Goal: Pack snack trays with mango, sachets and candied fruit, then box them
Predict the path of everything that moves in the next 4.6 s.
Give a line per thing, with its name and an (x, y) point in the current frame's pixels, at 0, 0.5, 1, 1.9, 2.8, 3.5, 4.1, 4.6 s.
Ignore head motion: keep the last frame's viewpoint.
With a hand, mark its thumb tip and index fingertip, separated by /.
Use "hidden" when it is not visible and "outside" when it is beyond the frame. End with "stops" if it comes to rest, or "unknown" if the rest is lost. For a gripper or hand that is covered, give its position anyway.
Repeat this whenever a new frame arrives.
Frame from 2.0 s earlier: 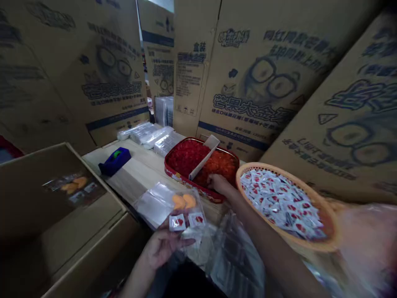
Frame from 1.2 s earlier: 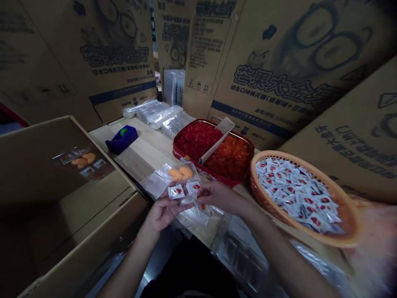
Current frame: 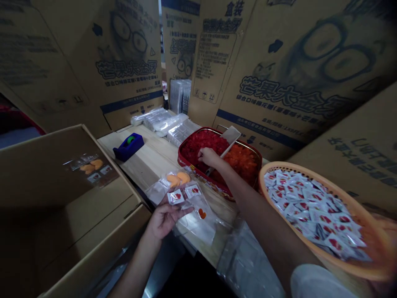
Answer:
clear snack tray: (185, 197) (187, 199) (190, 202) (190, 202) (191, 202) (193, 202) (189, 200) (189, 199)
red candied fruit pieces: hidden (186, 219) (187, 220) (187, 217) (191, 217) (195, 220) (190, 215) (189, 216)
left hand: (177, 209)/(176, 184) (180, 208)/(181, 186) (181, 211)/(182, 188) (182, 212)/(182, 186) (181, 211)/(181, 186) (184, 213)/(183, 188) (180, 209)/(180, 185) (178, 208)/(180, 185)
right hand: (200, 159)/(198, 158) (188, 220)/(186, 223) (197, 210)/(194, 210) (201, 214)/(199, 216) (213, 220)/(206, 217) unknown

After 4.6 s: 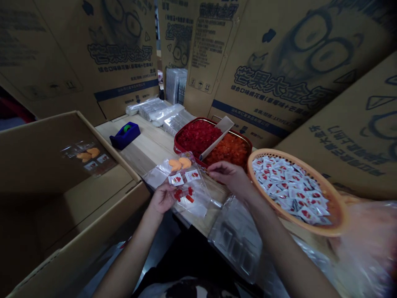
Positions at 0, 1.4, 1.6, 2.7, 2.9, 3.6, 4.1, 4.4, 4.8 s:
clear snack tray: (185, 181) (189, 183) (188, 184) (188, 185) (185, 183) (186, 184) (189, 188) (191, 191) (189, 194)
red candied fruit pieces: (184, 195) (189, 197) (188, 197) (192, 196) (189, 195) (190, 194) (193, 200) (194, 203) (193, 206)
left hand: (175, 189)/(176, 169) (180, 193)/(181, 171) (179, 192)/(180, 172) (178, 193)/(178, 172) (176, 192)/(175, 171) (176, 191)/(176, 172) (178, 196)/(180, 176) (180, 199)/(181, 178) (179, 202)/(181, 180)
right hand: (211, 173)/(210, 171) (201, 195)/(204, 192) (202, 198)/(202, 195) (218, 185)/(213, 184) (226, 169)/(224, 168) (210, 177)/(210, 176) (230, 193)/(224, 187) (239, 195)/(237, 190) (240, 196)/(237, 187)

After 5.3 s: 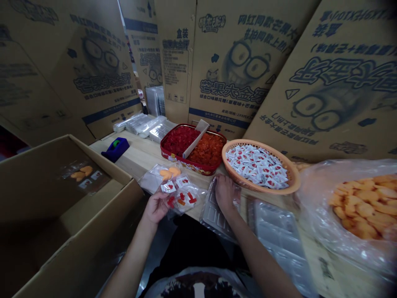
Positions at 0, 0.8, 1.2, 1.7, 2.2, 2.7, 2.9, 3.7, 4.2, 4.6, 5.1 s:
clear snack tray: (177, 188) (178, 189) (178, 189) (178, 190) (179, 191) (179, 191) (185, 197) (198, 203) (233, 198) (242, 200) (261, 160)
clear tray lid: (220, 210) (220, 210) (220, 210) (220, 210) (220, 210) (219, 208) (212, 207) (198, 201) (234, 197) (243, 199) (268, 159)
clear plastic sleeve: (164, 186) (164, 186) (164, 186) (164, 186) (164, 186) (164, 186) (164, 186) (164, 186) (164, 186) (174, 187) (199, 182)
red candied fruit pieces: (182, 198) (183, 198) (183, 199) (183, 200) (183, 201) (183, 202) (187, 209) (200, 218) (231, 212) (239, 211) (248, 164)
orange candied fruit piece: (181, 202) (183, 203) (182, 204) (183, 205) (183, 207) (182, 206) (187, 214) hidden hidden hidden hidden
left hand: (168, 196)/(168, 178) (170, 196)/(170, 179) (170, 196)/(171, 178) (170, 197)/(171, 180) (170, 199)/(171, 181) (170, 197)/(171, 180) (172, 190)/(178, 184) (187, 200)/(193, 189) (189, 173)/(189, 170) (190, 174)/(189, 171) (194, 171)/(187, 177)
right hand: (220, 179)/(218, 177) (222, 177)/(222, 172) (223, 183)/(228, 183) (220, 184)/(228, 182) (224, 184)/(229, 184) (232, 178)/(231, 184) (208, 169)/(209, 178) (206, 181)/(203, 183) (245, 188)/(244, 184) (256, 190)/(256, 186) (280, 160)/(282, 156)

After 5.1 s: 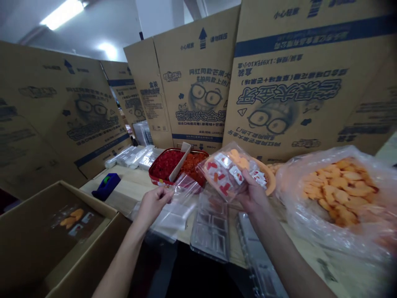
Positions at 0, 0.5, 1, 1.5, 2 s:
clear snack tray: (227, 171) (212, 164) (208, 166) (198, 181) (194, 205)
clear tray lid: (227, 171) (214, 164) (210, 165) (198, 180) (194, 204)
clear plastic sleeve: (174, 203) (194, 236) (193, 238) (199, 274) hidden
red candied fruit pieces: (218, 177) (200, 171) (196, 179) (193, 202) (193, 226)
left hand: (172, 193)/(169, 200) (183, 216)/(175, 216) (175, 209)/(172, 216) (178, 207)/(180, 206) (179, 204)/(181, 202)
right hand: (240, 169)/(241, 165) (227, 164)/(229, 159) (222, 169)/(225, 166) (212, 178)/(213, 171) (204, 190)/(209, 169)

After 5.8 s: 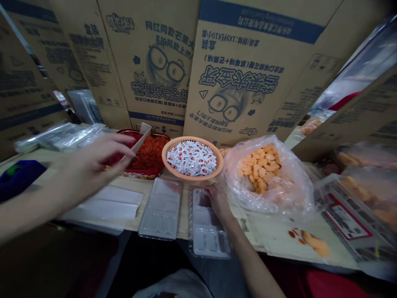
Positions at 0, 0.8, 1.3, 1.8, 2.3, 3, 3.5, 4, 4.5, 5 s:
clear snack tray: (209, 223) (209, 223) (209, 223) (209, 223) (204, 217) (201, 220) (203, 218) (203, 218) (200, 220) (195, 218)
orange mango piece: hidden hidden hidden hidden hidden hidden (244, 180) (203, 195) (193, 195) (184, 191)
left hand: (138, 170)/(141, 168) (200, 268)/(209, 230) (194, 260)/(209, 233) (192, 261)/(207, 234) (202, 222)/(192, 199) (198, 219)/(190, 208) (204, 219)/(196, 205) (204, 221)/(197, 203) (192, 218)/(187, 203) (182, 215)/(178, 200)
right hand: (207, 189)/(204, 191) (204, 189)/(201, 189) (204, 190)/(200, 187) (207, 189)/(203, 189) (212, 187)/(207, 183) (262, 184)/(263, 182) (241, 176)/(245, 180) (220, 178)/(221, 178) (273, 183)/(270, 183) (229, 171)/(229, 170)

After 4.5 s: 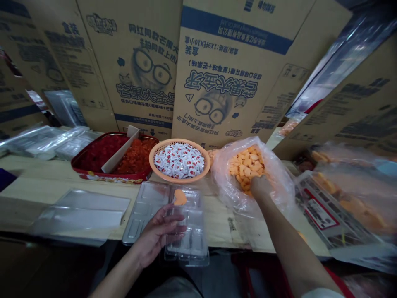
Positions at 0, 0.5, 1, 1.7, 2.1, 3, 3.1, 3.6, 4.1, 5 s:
clear snack tray: (187, 223) (181, 222) (145, 220) (125, 210) (124, 205) (114, 206) (112, 206) (97, 212) (81, 208) (78, 199)
orange mango piece: (180, 198) (171, 195) (145, 194) (116, 188) (115, 185) (101, 187) (97, 188) (82, 195) (64, 195) (58, 191)
orange mango piece: hidden (208, 175) (156, 193) (128, 184) (126, 182) (113, 182) (109, 183) (95, 189) (78, 188) (70, 184)
white and red sachet: hidden hidden hidden hidden hidden (105, 205) (102, 205) (86, 213) (70, 210) (66, 202)
white and red sachet: hidden hidden hidden hidden hidden (127, 185) (128, 187) (106, 201) (90, 197) (84, 190)
left hand: (177, 222)/(174, 206) (168, 220)/(165, 204) (142, 222)/(143, 205) (113, 219)/(115, 196) (114, 215)/(116, 193) (99, 225)/(104, 194) (97, 225)/(100, 195) (79, 233)/(80, 205) (66, 225)/(65, 204) (63, 218)/(59, 198)
right hand: (257, 183)/(254, 182) (214, 173)/(215, 171) (163, 199)/(152, 197) (180, 170)/(181, 170) (166, 161)/(172, 162) (129, 180)/(133, 183) (132, 182)/(134, 185) (134, 171)/(132, 169) (139, 169)/(137, 168) (103, 192)/(97, 192)

